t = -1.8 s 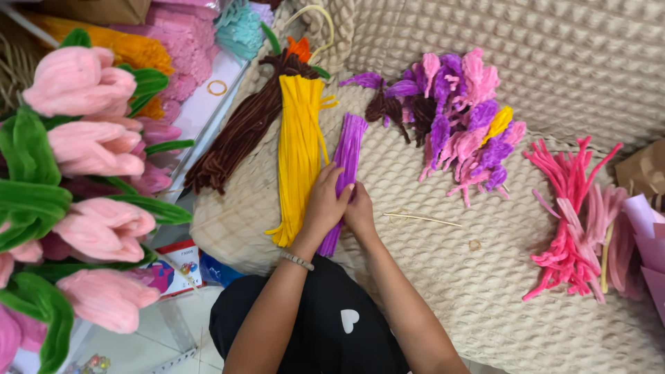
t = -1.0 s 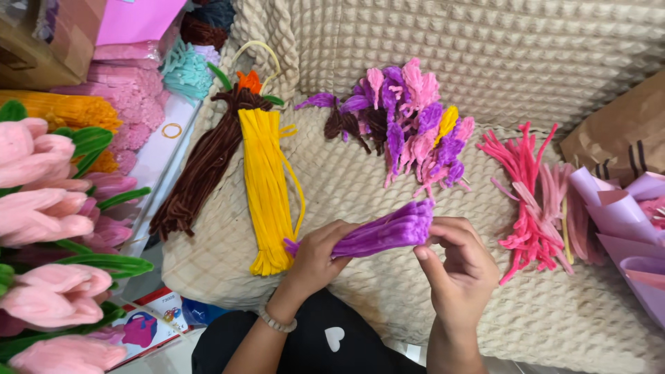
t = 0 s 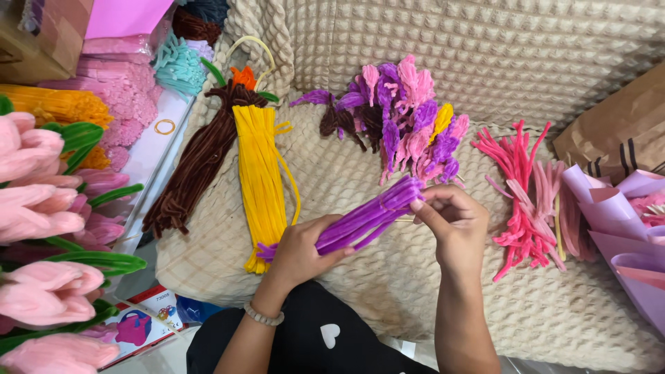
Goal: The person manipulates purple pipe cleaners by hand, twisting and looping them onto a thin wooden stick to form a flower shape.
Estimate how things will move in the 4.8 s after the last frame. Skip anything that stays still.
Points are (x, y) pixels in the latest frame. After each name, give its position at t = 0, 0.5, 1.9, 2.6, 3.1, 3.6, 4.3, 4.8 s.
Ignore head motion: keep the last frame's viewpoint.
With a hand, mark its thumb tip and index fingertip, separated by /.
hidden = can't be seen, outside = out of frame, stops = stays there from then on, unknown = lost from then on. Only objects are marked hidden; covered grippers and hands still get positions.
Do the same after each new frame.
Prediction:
large bundle of purple pipe cleaners: (351, 226) (350, 227) (336, 235) (301, 214) (296, 207) (309, 224) (251, 177) (233, 192)
small bunch of purple pipe cleaners: hidden hidden (438, 183) (476, 160) (476, 145) (548, 162) (382, 217) (332, 242)
left hand: (355, 252)/(347, 221) (350, 252)/(350, 222) (327, 255)/(327, 241) (298, 233)/(300, 222) (293, 227)/(297, 213) (303, 245)/(304, 225) (273, 199)/(237, 178) (320, 202)/(327, 197)
right hand: (414, 202)/(421, 197) (411, 193)/(423, 187) (469, 172)/(477, 170) (583, 153)/(589, 163) (589, 162)/(567, 140) (528, 158)/(511, 158) (378, 211)/(369, 222) (324, 234)/(319, 243)

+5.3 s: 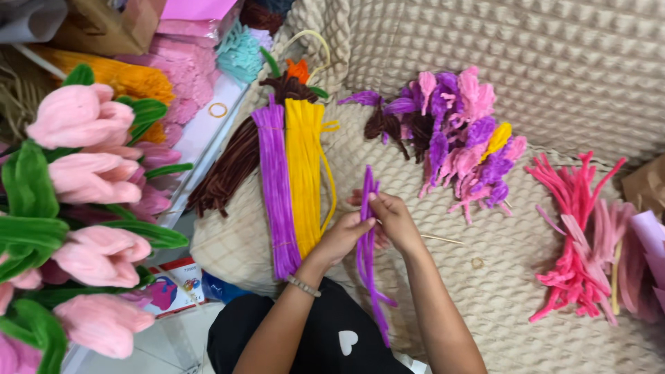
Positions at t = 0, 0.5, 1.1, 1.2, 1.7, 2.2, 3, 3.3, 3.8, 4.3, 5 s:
small bunch of purple pipe cleaners: (367, 244) (370, 251) (381, 251) (383, 254) (385, 268) (375, 245) (347, 234) (363, 231) (372, 253) (367, 261) (381, 254)
single purple pipe cleaner: hidden (358, 273) (369, 245) stops
left hand: (379, 224)/(388, 224) (378, 225)/(380, 242) (384, 191)/(387, 174) (382, 197)/(387, 183) (373, 205)/(384, 193) (316, 175)/(325, 172) (286, 174)/(293, 172) (293, 176)/(298, 174) (298, 176)/(303, 176) (347, 191)/(351, 178) (389, 224)/(407, 216)
right hand: (369, 197)/(353, 194) (369, 189)/(354, 200) (376, 196)/(368, 212) (370, 204)/(368, 221) (360, 215)/(372, 233) (383, 250)/(378, 265) (408, 294)/(409, 314) (433, 282)/(425, 278) (438, 329)/(424, 325) (406, 297)/(401, 309) (378, 232)/(380, 243)

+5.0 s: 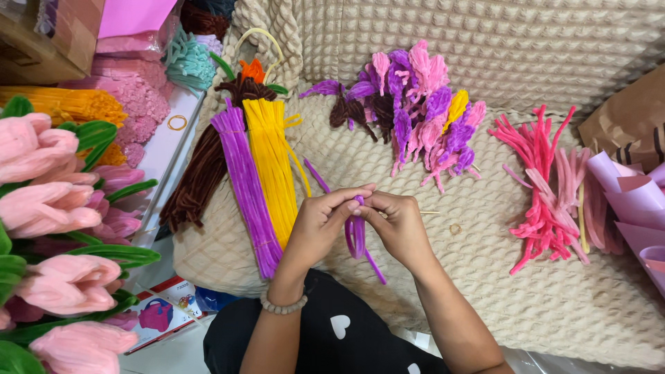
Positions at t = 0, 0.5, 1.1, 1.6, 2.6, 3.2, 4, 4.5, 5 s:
small bunch of purple pipe cleaners: (356, 229) (352, 195) (333, 198) (339, 204) (326, 208) (311, 198) (334, 186) (308, 175) (311, 157)
left hand: (359, 198)/(375, 188) (328, 176)/(341, 176) (287, 170)/(296, 169) (291, 171)/(300, 170) (284, 175)/(293, 173) (265, 174)/(274, 171) (274, 176)/(284, 174) (253, 169)/(262, 166) (265, 137)/(274, 132)
right hand: (351, 209)/(354, 219) (352, 205)/(355, 206) (365, 227)/(362, 225) (373, 234)/(371, 230) (364, 231)/(353, 238) (349, 217)/(349, 208) (382, 190)/(383, 174) (350, 179)/(350, 171) (345, 175)/(343, 169)

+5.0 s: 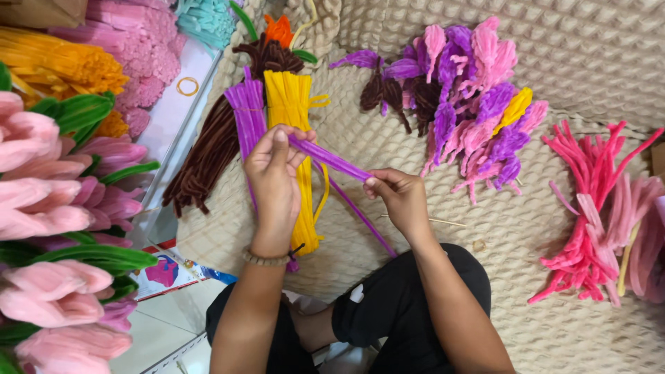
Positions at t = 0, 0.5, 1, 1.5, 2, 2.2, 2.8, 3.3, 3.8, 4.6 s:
small bunch of purple pipe cleaners: (330, 159) (325, 181) (332, 203) (325, 191) (333, 176) (342, 178) (336, 181) (335, 180) (337, 179) (330, 189)
left hand: (280, 133)/(292, 127) (286, 133)/(295, 131) (321, 149)/(329, 148) (312, 143)/(319, 142) (325, 146)/(339, 152) (340, 158)/(355, 165) (317, 153)/(327, 157) (324, 159)/(331, 159) (295, 155)/(306, 146) (301, 166)/(296, 168)
right hand: (367, 181)/(365, 173) (355, 219)/(352, 214) (336, 204)/(318, 199) (322, 195)/(314, 194) (333, 191)/(332, 201) (342, 192)/(349, 210) (342, 195)/(342, 213) (344, 191)/(349, 209) (340, 185)/(337, 182) (330, 195)/(330, 184)

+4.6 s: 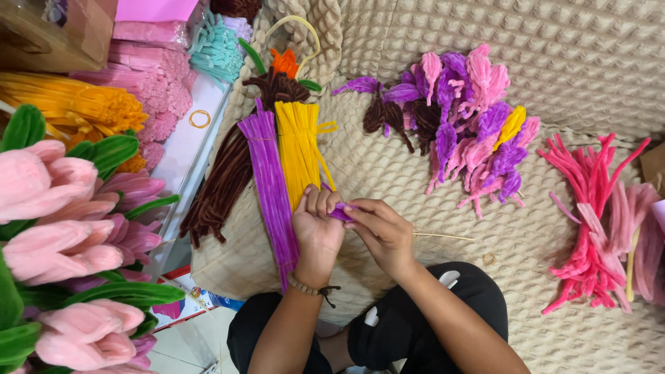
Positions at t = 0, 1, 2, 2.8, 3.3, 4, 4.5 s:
small bunch of purple pipe cleaners: (341, 213) (357, 196) (324, 191) (346, 185) (341, 186) (335, 187) hidden
single purple pipe cleaner: (398, 269) (398, 269) (360, 185) (420, 238) (349, 183) (333, 182) (365, 202)
left hand: (309, 190)/(305, 193) (357, 200)/(363, 187) (320, 171)/(336, 166) (349, 186)/(358, 178) (356, 186)/(365, 179) (325, 173)/(346, 176) (348, 196)/(343, 213)
right hand: (344, 219)/(343, 209) (354, 200)/(353, 190) (350, 186)/(354, 186) (358, 189)/(355, 185) (357, 193)/(360, 187) (368, 204)/(368, 198) (444, 156)/(433, 151)

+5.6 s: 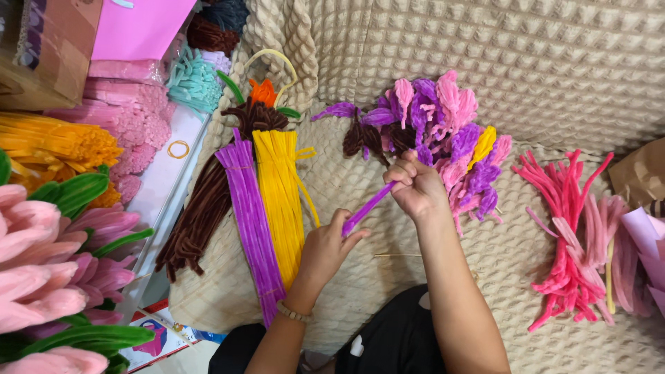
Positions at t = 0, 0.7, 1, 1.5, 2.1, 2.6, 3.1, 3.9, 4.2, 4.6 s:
small bunch of purple pipe cleaners: hidden hidden (313, 250) (314, 230) (329, 233) (319, 217) (329, 231) (335, 252) (316, 233) (331, 220)
single purple pipe cleaner: (369, 206) (381, 185) (358, 180) (384, 199) (398, 219) (347, 194) (322, 192) (337, 214) (325, 201) (325, 197)
left hand: (364, 234)/(350, 220) (347, 220)/(355, 227) (331, 217)/(338, 224) (331, 230)/(335, 227) (337, 236)/(338, 233) (327, 209)/(329, 198) (325, 212)/(319, 197) (342, 227)/(332, 216) (326, 207)/(309, 213) (327, 205)/(328, 197)
right hand: (408, 153)/(412, 155) (419, 142)/(407, 144) (346, 217)/(330, 209) (332, 221)/(342, 231) (339, 231)/(348, 236) (357, 193)/(356, 176) (321, 228)/(315, 223) (354, 198)/(354, 205) (354, 196)/(350, 195) (325, 230)/(330, 245)

